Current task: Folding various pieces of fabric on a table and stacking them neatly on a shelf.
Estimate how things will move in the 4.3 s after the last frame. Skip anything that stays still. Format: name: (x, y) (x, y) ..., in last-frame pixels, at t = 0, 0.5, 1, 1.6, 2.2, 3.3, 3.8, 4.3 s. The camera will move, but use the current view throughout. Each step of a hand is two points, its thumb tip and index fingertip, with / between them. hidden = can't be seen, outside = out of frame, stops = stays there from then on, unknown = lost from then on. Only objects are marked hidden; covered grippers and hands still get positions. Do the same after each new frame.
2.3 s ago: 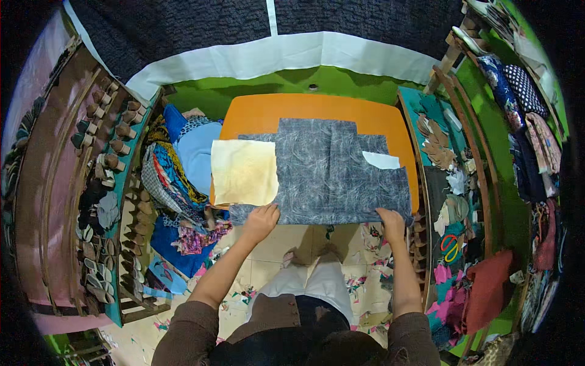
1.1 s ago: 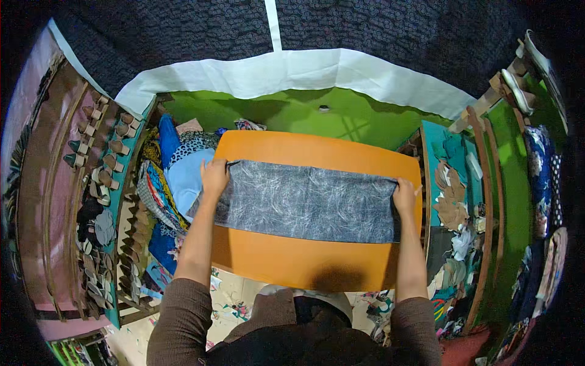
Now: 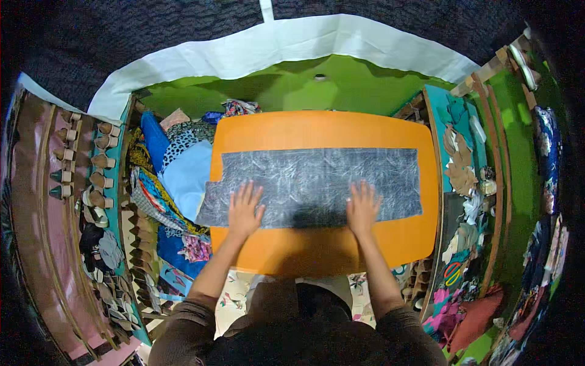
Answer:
dark grey marbled fabric: (313, 187) (309, 187) (327, 185) (328, 185) (379, 164) (305, 195) stops
left hand: (264, 207)/(261, 188) (269, 226)/(273, 203) (314, 178)/(316, 154) (321, 166)/(319, 154) (395, 107)/(392, 107) (302, 241)/(302, 216) (301, 255)/(300, 233) (298, 219)/(284, 199)
right hand: (348, 201)/(354, 184) (323, 221)/(332, 205) (333, 231)/(331, 234) (322, 213)/(321, 212) (421, 179)/(422, 168) (346, 219)/(350, 209) (329, 239)/(324, 222) (372, 189)/(381, 175)

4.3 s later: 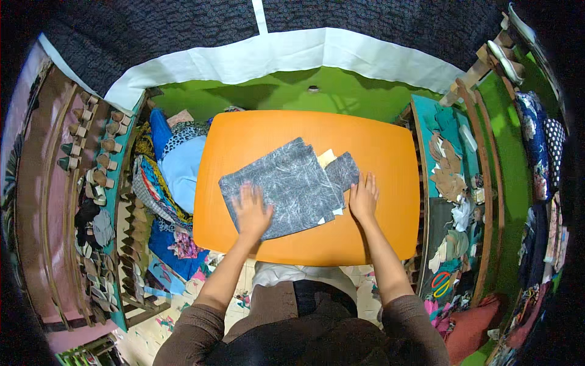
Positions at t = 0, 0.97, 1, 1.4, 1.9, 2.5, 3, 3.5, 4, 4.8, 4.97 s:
dark grey marbled fabric: (285, 188) (269, 191) (267, 191) (270, 190) (276, 189) (273, 187) (273, 189) (277, 190) (297, 188) (302, 188) (302, 187)
left hand: (276, 208)/(263, 188) (270, 211)/(273, 202) (266, 211)/(269, 202) (311, 209)/(306, 189) (316, 220)/(314, 197) (268, 209)/(270, 202) (316, 211)/(315, 193) (251, 201)/(242, 184) (246, 223)/(256, 209) (247, 221)/(268, 203) (252, 214)/(269, 200)
right hand: (351, 186)/(360, 173) (297, 202)/(296, 193) (295, 205)/(293, 196) (308, 169)/(303, 156) (351, 177)/(362, 169) (289, 210)/(285, 195) (326, 229)/(319, 219) (301, 196)/(302, 178) (337, 186)/(337, 169) (314, 242)/(308, 232) (319, 237)/(313, 228)

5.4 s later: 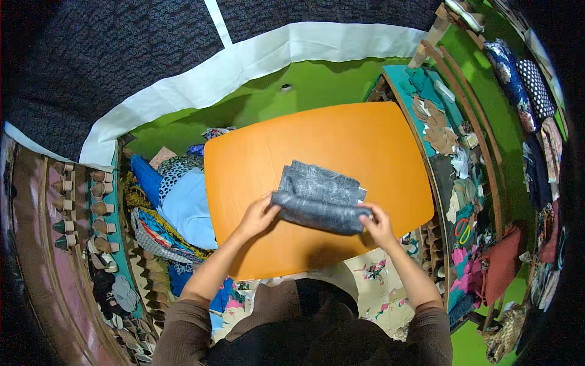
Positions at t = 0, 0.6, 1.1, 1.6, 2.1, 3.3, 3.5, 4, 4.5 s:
dark grey marbled fabric: (320, 199) (325, 186) (325, 185) (317, 203) (318, 209) (350, 235) (359, 247) (440, 311) (479, 323)
left hand: (278, 207)/(279, 201) (296, 174)/(287, 165) (292, 192)/(282, 178) (293, 209)/(278, 198) (311, 228)/(302, 225) (318, 228)/(327, 222) (330, 234)/(344, 226) (419, 284)/(437, 267) (474, 302)/(483, 284)
right hand: (359, 215)/(357, 205) (351, 183)/(362, 172) (345, 180)/(349, 167) (347, 207)/(349, 206) (337, 219)/(334, 219) (366, 242)/(363, 231) (380, 253)/(371, 242) (440, 320)/(445, 308) (473, 332)/(478, 321)

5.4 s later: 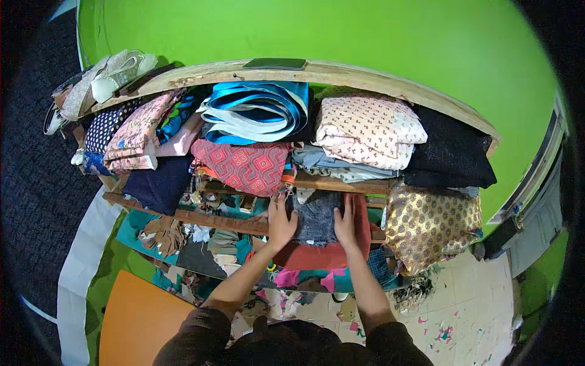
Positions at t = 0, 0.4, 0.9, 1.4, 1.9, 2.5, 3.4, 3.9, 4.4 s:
left hand: (291, 211)/(282, 192) (303, 224)/(301, 208) (283, 273)/(276, 257) (241, 362)/(224, 356) outside unknown
right hand: (332, 207)/(341, 193) (312, 225)/(317, 210) (292, 271)/(292, 252) (244, 356)/(229, 344) outside unknown

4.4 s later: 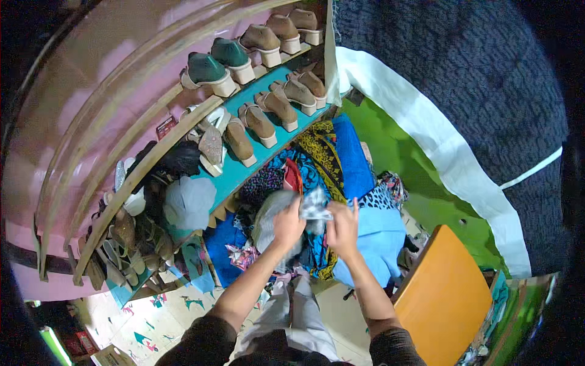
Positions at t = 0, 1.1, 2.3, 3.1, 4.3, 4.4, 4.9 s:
grey and white checked fabric: (292, 212) (459, 257) (445, 289) (455, 263) (491, 272) (465, 277) (426, 294)
left hand: (298, 216)/(296, 196) (460, 235)/(456, 221) (469, 305)/(483, 301) (497, 278)/(509, 274) (481, 283)/(489, 277) (440, 299)/(446, 294) (384, 319)/(390, 311)
right hand: (323, 221)/(326, 209) (510, 282)/(518, 275) (454, 328)/(461, 319) (467, 289)/(474, 278) (499, 323)/(503, 322) (470, 335)/(471, 334) (429, 358)/(430, 355)

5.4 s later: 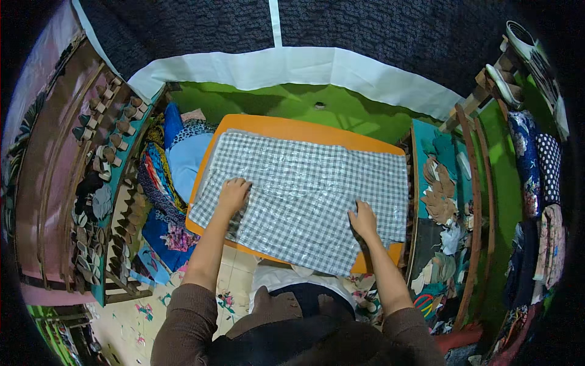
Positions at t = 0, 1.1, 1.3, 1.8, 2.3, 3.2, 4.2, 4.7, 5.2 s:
grey and white checked fabric: (302, 197) (295, 183) (298, 185) (304, 190) (295, 188) (282, 183) (303, 174) (304, 169) (302, 177)
left hand: (248, 193)/(249, 184) (254, 153)/(252, 140) (282, 188)/(283, 171) (270, 206)/(269, 190) (239, 222)/(237, 202) (206, 200)/(213, 189) (229, 143)/(229, 140) (276, 189)/(283, 173) (252, 187)/(260, 172)
right hand: (352, 210)/(357, 201) (351, 167)/(360, 157) (323, 193)/(330, 179) (363, 217)/(370, 206) (272, 227)/(277, 208) (318, 241)/(316, 226) (370, 179)/(374, 175) (334, 207)/(339, 185) (369, 220)/(359, 207)

